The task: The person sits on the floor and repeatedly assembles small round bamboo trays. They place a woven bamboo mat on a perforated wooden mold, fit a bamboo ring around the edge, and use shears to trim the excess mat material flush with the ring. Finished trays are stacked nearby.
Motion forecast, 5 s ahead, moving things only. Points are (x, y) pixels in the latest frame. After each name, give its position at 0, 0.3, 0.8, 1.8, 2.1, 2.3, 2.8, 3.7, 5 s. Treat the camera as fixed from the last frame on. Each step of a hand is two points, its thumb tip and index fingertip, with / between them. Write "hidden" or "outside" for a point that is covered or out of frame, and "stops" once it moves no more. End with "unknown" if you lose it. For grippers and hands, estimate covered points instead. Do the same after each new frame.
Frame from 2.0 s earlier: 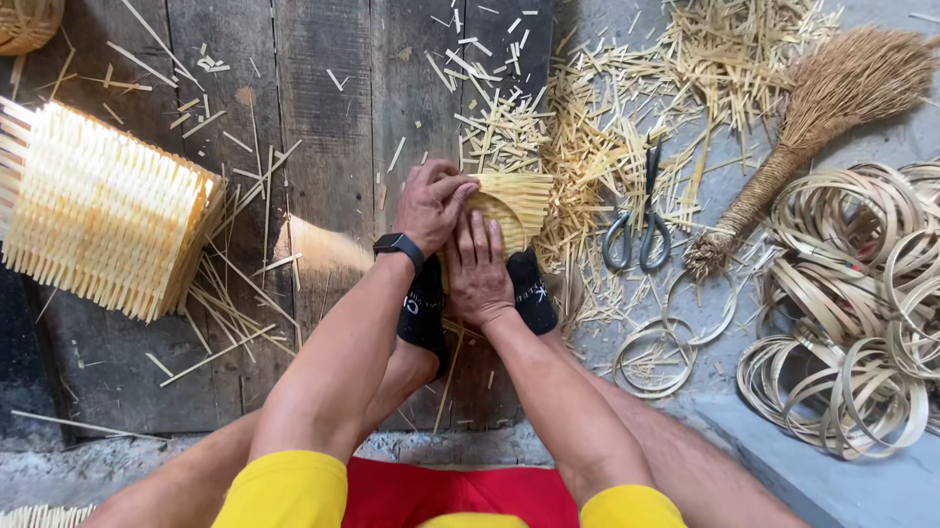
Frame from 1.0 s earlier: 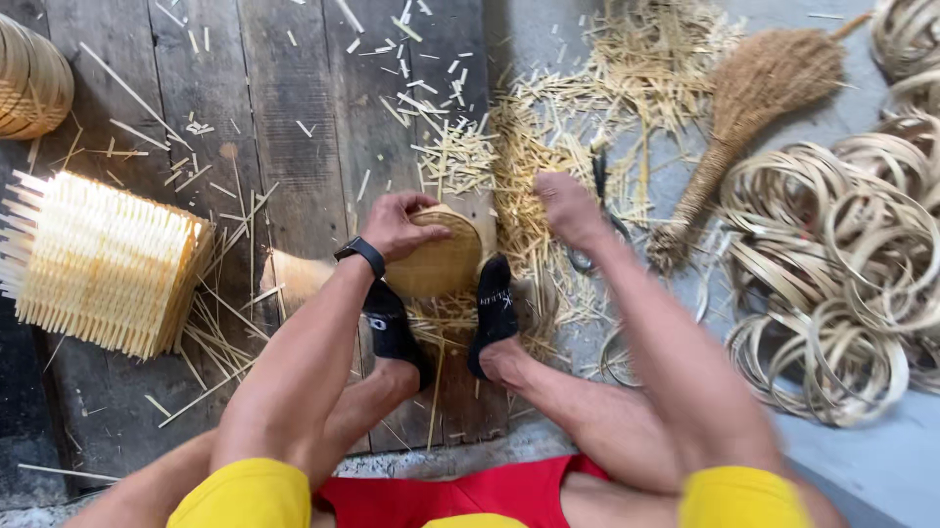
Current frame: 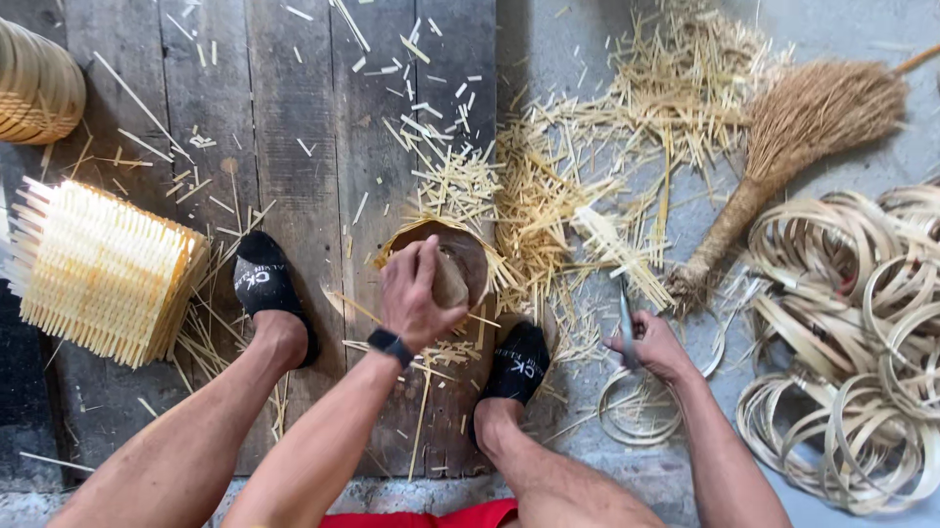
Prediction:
metal shears: (627, 326) (575, 323) (588, 277) (541, 270) (546, 274) (533, 273) (540, 277) (551, 283) (538, 278)
round perforated wooden mold: (445, 270) (442, 277) (450, 265) (464, 280) (463, 277) (467, 279) (468, 283) stops
woven bamboo mat (tray): (445, 267) (442, 274) (452, 263) (464, 277) (463, 272) (467, 275) (468, 278) (465, 278) hidden
left hand: (459, 304)/(431, 238) (456, 311)/(437, 242) (477, 288)/(423, 238) (463, 316)/(485, 255) (483, 305)/(466, 249) (492, 303)/(478, 256) (482, 317)/(492, 280) (468, 320)/(481, 259) (463, 330)/(489, 297)
right hand: (601, 339)/(618, 331) (571, 344)/(586, 342) (574, 295)/(606, 300) (556, 284)/(577, 273) (571, 278)/(580, 274) (547, 285)/(567, 274) (564, 278)/(573, 273) (573, 284)/(581, 282) (568, 288)/(576, 282)

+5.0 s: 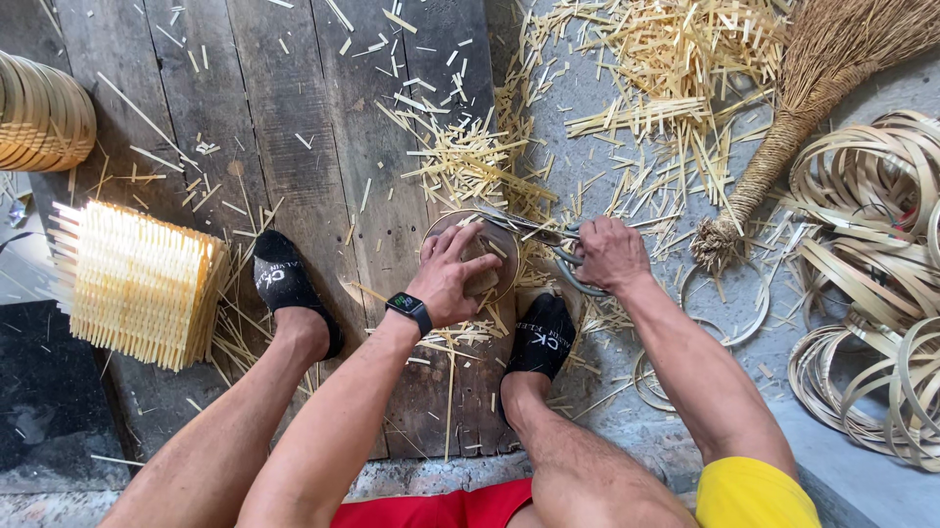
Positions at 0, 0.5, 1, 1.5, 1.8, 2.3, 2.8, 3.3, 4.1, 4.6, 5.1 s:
metal shears: (549, 239) (561, 246) (596, 216) stops
round perforated wooden mold: (473, 258) (471, 262) (475, 273) (476, 283) (472, 279) (474, 279) (477, 272) (482, 291) (494, 272) (498, 284) (535, 276)
woven bamboo mat (tray): hidden hidden hidden hidden hidden hidden hidden (468, 276) (476, 253) (453, 266) (424, 303)
left hand: (475, 300)/(498, 263) (470, 309)/(495, 270) (468, 232)/(456, 215) (477, 235)/(470, 227) (426, 235)/(424, 237) (432, 265)/(427, 262) (462, 299)/(464, 296) (446, 296)/(449, 269) (464, 266)/(466, 243) (419, 232)/(438, 244) (395, 292)/(391, 297)
right hand: (583, 246)/(591, 239) (593, 248)/(602, 255) (573, 253)/(598, 223) (510, 258)/(515, 259) (512, 278)/(517, 271) (517, 275)/(518, 275) (508, 289)/(511, 299) (512, 274)/(498, 247) (475, 304)/(504, 270) (504, 300)/(509, 283) (549, 291)/(538, 276)

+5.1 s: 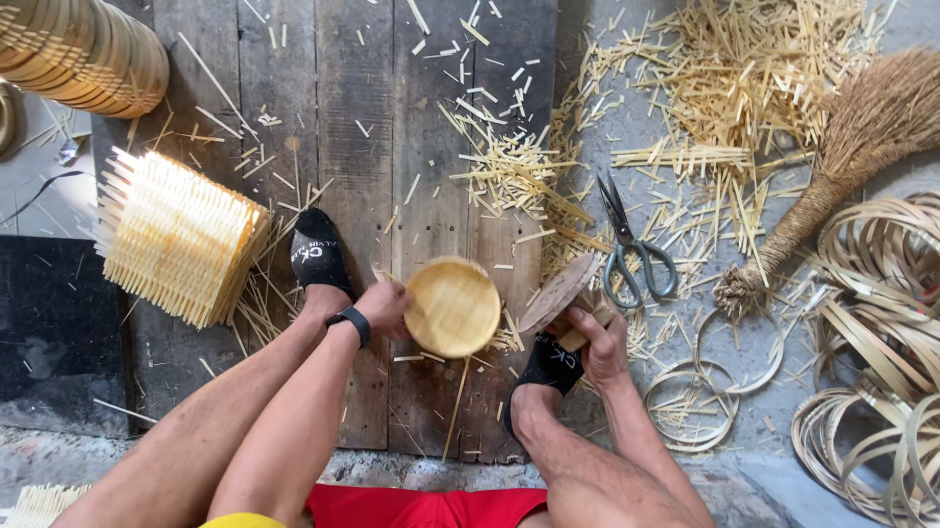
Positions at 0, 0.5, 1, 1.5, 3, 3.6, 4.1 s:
round perforated wooden mold: (564, 298) (532, 287) (473, 252) (476, 247) hidden hidden hidden
woven bamboo mat (tray): (451, 307) outside hidden hidden hidden hidden hidden
woven bamboo mat (tray): hidden hidden (158, 224) (155, 219) (452, 266) (461, 268) (461, 268)
bamboo ring: (739, 349) (739, 349) (739, 349) (739, 349) (739, 349) (713, 342) (538, 443)
left hand: (418, 291)/(413, 296) (483, 257)/(489, 277) (309, 210)/(284, 183) (156, 217)/(157, 199) (410, 268)/(381, 242) (459, 259)/(458, 245) (496, 236)/(508, 327)
right hand: (577, 314)/(567, 297) (554, 299)/(543, 270) (516, 282)/(504, 294) (533, 289)/(522, 293) (625, 282)/(629, 280) (719, 356)/(719, 340) (513, 371)/(524, 357)

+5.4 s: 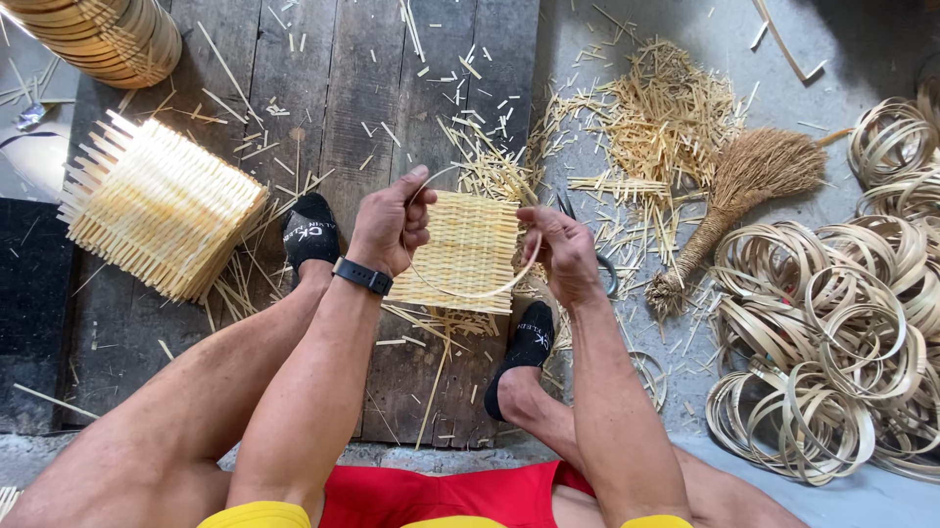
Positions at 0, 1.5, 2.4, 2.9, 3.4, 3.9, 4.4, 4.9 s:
metal shears: (585, 246) (585, 246) (585, 246) (585, 246) (585, 246) (580, 259) (574, 276) (526, 284)
round perforated wooden mold: hidden hidden hidden hidden hidden (448, 255) (463, 251) (469, 263)
woven bamboo mat (tray): (458, 252) (452, 254) (481, 244) (459, 266) (456, 267) (450, 255) (460, 249) (467, 260)
bamboo ring: (467, 235) (453, 259) (471, 263) hidden hidden hidden hidden hidden
left hand: (419, 173)/(425, 199) (409, 247)/(404, 240) (460, 219)/(461, 214) (460, 219)/(457, 218) (463, 224)/(459, 215) (428, 296)/(439, 286) (480, 284)/(455, 220) (497, 291)/(451, 238)
right hand: (539, 216)/(519, 219) (497, 256)/(500, 250) (429, 300)/(438, 241) (461, 231)/(470, 219) (502, 217)/(493, 223) (593, 297)/(601, 299) (567, 304)/(582, 291) (537, 301)/(561, 288)

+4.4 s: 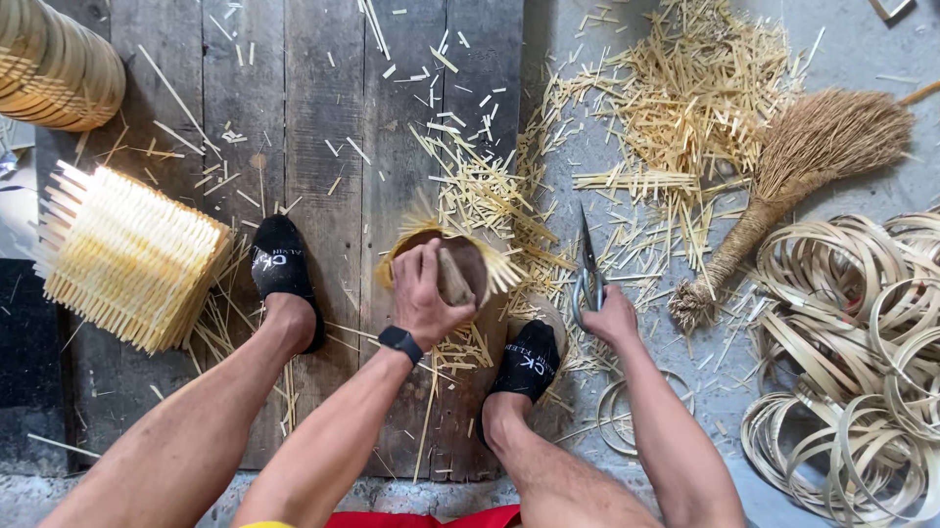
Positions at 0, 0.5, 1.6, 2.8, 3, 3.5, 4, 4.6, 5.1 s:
metal shears: (589, 276) (531, 294) (536, 282) (528, 275) (541, 285) (534, 281) (530, 278) (537, 281) (542, 278)
round perforated wooden mold: (449, 271) (457, 284) (463, 289) stops
woven bamboo mat (tray): (448, 267) (456, 280) (461, 289) (461, 291) (454, 281) (457, 277) (466, 276) hidden hidden
left hand: (472, 306)/(436, 239) (491, 312)/(434, 260) (449, 325)/(478, 268) (461, 336)/(488, 293) (483, 318)/(445, 258) (466, 321)/(460, 255) (492, 313)/(480, 263) (479, 333)/(498, 293) (467, 336)/(492, 323)
right hand: (580, 310)/(599, 293) (542, 314)/(569, 298) (563, 288)/(570, 284) (552, 289)/(565, 284) (561, 294)/(579, 292) (551, 297)/(576, 287) (540, 294)/(562, 283) (561, 289)/(575, 294) (563, 286)/(574, 291)

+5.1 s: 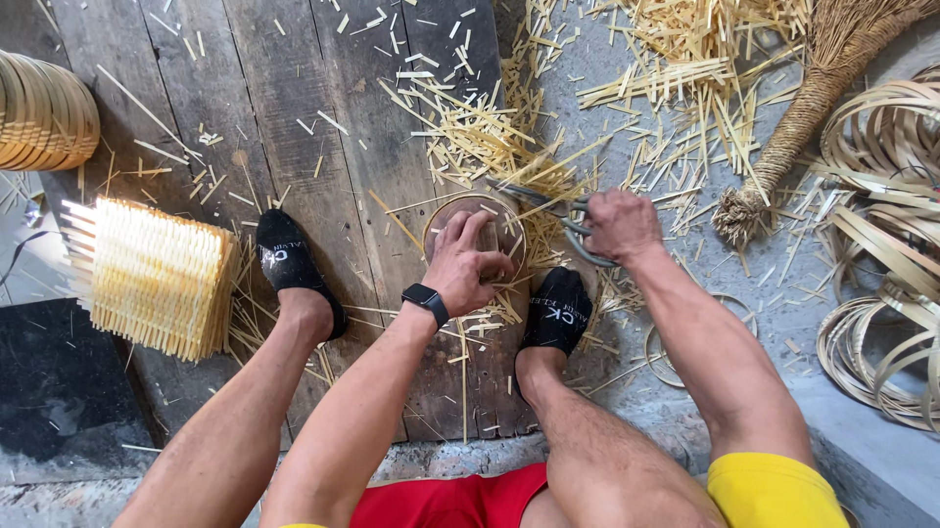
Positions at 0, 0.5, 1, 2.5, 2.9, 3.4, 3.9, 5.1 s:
metal shears: (558, 210) (634, 178) stops
round perforated wooden mold: (474, 241) (480, 256) (489, 252) (497, 247) (499, 252) (494, 265) (528, 247) (462, 226)
woven bamboo mat (tray): hidden hidden hidden (482, 236) (483, 236) (460, 251) (261, 9) hidden
woven bamboo mat: (153, 277) (153, 277) (153, 277) (153, 277) (153, 277) (153, 277) (153, 277) (129, 238)
left hand: (487, 288)/(511, 270) (458, 201)/(454, 200) (464, 192)/(459, 185) (472, 262)/(459, 232) (479, 240)/(473, 220) (430, 218)/(446, 220) (325, 151)/(329, 148) (213, 206)/(206, 204)
right hand: (589, 214)/(602, 217) (540, 238)/(550, 218) (523, 233)/(530, 230) (496, 277)/(525, 241) (481, 283)/(518, 246) (505, 275)/(515, 243) (545, 251)/(541, 228) (512, 252)/(506, 266)

